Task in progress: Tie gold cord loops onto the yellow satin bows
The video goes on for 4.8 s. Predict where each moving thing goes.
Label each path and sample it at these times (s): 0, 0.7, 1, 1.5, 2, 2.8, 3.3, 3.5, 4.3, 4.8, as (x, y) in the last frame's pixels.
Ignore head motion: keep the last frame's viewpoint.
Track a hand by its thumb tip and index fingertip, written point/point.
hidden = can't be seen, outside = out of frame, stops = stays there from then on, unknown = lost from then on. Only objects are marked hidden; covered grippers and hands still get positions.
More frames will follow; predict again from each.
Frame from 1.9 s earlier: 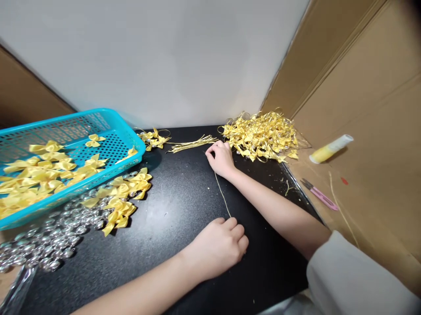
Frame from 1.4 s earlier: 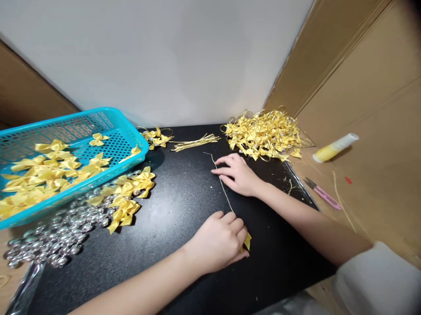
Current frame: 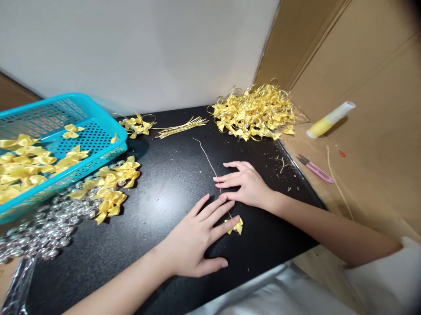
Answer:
yellow satin bow with silver bell: (235, 225) (239, 232) (239, 232) (240, 239) (235, 226) (223, 202) stops
long yellow thread with needle: (214, 172) (216, 175) (216, 176) (217, 177) (217, 177) (208, 166) stops
left hand: (224, 263)/(240, 222) (228, 277)/(246, 228) (229, 280)/(245, 227) (228, 287)/(247, 233) (224, 265)/(242, 222) (218, 237)/(229, 197) (219, 236)/(227, 193) (217, 234)/(225, 193) (198, 195)/(203, 179) (196, 187)/(200, 185)
right hand: (221, 193)/(215, 188) (218, 194)/(215, 186) (224, 195)/(214, 187) (225, 194)/(215, 187) (218, 188)/(212, 178) (201, 155)/(193, 147) (178, 128)/(177, 124) (177, 129)/(177, 131) (181, 131)/(182, 134) (209, 188)/(209, 189)

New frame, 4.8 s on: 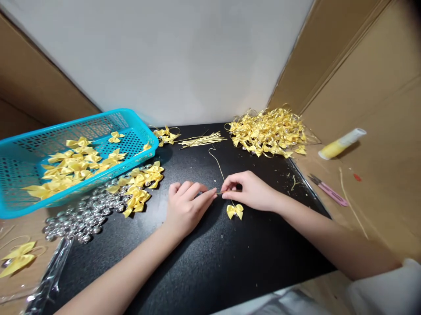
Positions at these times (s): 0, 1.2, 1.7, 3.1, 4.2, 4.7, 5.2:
short gold cord: (222, 192) (234, 185) (234, 195) (235, 200) (236, 199) (237, 199) (234, 198)
left hand: (212, 194)/(215, 192) (229, 191)/(226, 199) (231, 197)/(226, 198) (231, 203)/(230, 205) (229, 204)/(232, 197) (229, 203)/(233, 202) (229, 202)/(230, 202)
right hand: (223, 196)/(223, 197) (237, 193)/(237, 202) (236, 194)/(242, 190) (237, 196)/(245, 195) (236, 200)/(234, 205) (236, 199)/(235, 203) (233, 204)/(232, 192)

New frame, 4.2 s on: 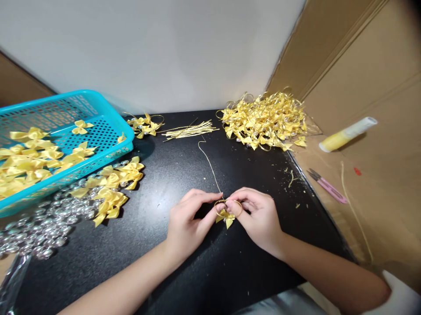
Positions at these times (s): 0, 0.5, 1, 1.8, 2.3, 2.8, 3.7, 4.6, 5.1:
yellow satin bow with silver bell: (225, 217) (225, 217) (225, 217) (225, 217) (225, 217) (228, 216) (224, 203) stops
short gold cord: (227, 202) (228, 202) (224, 201) (223, 203) (229, 202) (227, 203) (230, 214) (231, 212) (228, 215)
left hand: (219, 207)/(222, 200) (219, 207)/(223, 206) (218, 205)/(220, 206) (220, 204)/(219, 209) (221, 207)/(221, 206) (220, 214)/(218, 216) (222, 204)/(224, 203) (225, 209)/(219, 210) (225, 206)/(221, 214)
right hand: (227, 203)/(225, 208) (227, 202)/(225, 206) (223, 208)/(222, 194) (229, 206)/(224, 206) (231, 201)/(231, 211) (230, 199)/(231, 206) stops

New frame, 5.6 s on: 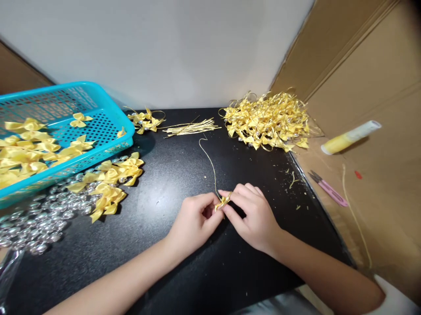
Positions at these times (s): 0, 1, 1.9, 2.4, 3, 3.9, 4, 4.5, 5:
yellow satin bow with silver bell: (223, 202) (210, 182) (199, 168) (180, 161) (197, 195) (220, 214) (221, 213) (217, 217) (209, 185)
short gold cord: (220, 205) (205, 174) (190, 163) (167, 155) (181, 187) (210, 200) (212, 201) (208, 201) (199, 180)
long yellow thread with needle: (211, 163) (248, 188) (254, 183) (233, 179) (233, 191) (227, 177) (232, 179) (236, 186) (248, 204)
left hand: (220, 208)/(216, 219) (213, 184)/(208, 192) (200, 171)/(191, 177) (181, 164)/(175, 166) (197, 197)/(190, 199) (221, 210)/(217, 215) (221, 210)/(218, 213) (217, 216)/(221, 210) (210, 189)/(206, 190)
right hand: (224, 204)/(219, 198) (309, 193)/(299, 207) (359, 190)/(345, 201) (312, 185)/(304, 194) (246, 172)/(247, 176) (222, 144)/(222, 151) (233, 149)/(232, 155) (236, 153)/(235, 158) (272, 173)/(272, 179)

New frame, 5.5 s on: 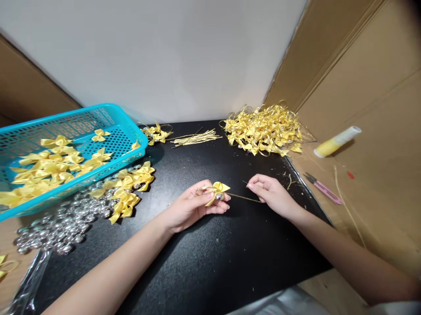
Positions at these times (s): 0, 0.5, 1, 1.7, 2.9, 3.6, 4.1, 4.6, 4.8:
yellow satin bow with silver bell: (218, 191) (219, 193) (224, 206) (225, 199) (227, 200) (229, 205) (227, 203) stops
short gold cord: (207, 190) (204, 192) (212, 202) (211, 201) (213, 202) (216, 208) (214, 204) (214, 196) (214, 196)
long yellow thread with needle: (245, 198) (232, 193) (205, 169) (237, 196) (237, 192) (236, 194) stops
left hand: (217, 197)/(214, 197) (217, 200)/(211, 198) (226, 211)/(229, 205) (225, 203)/(220, 210) (225, 202)/(223, 210) (228, 206)/(224, 215) (228, 206)/(223, 214) (226, 202)/(225, 209) (226, 201)/(225, 209)
right hand: (246, 184)/(250, 190) (235, 184)/(234, 188) (212, 171)/(211, 177) (242, 195)/(245, 205) (239, 200)/(242, 212) (239, 204)/(246, 216) (236, 201)/(238, 212) stops

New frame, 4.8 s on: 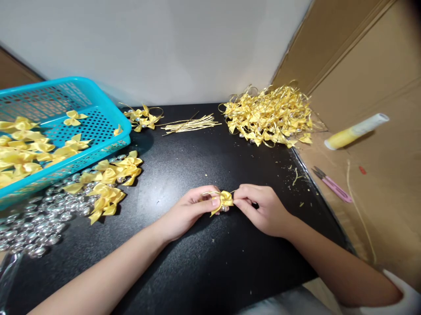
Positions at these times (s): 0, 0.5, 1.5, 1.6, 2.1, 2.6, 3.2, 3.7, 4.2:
right hand: (236, 199)/(238, 211) (239, 203)/(241, 215) (236, 205)/(236, 215) (235, 204)/(236, 216) (233, 205)/(235, 219) (234, 202)/(235, 215) (233, 203)/(235, 216) (232, 205)/(234, 220) (233, 202)/(234, 215)

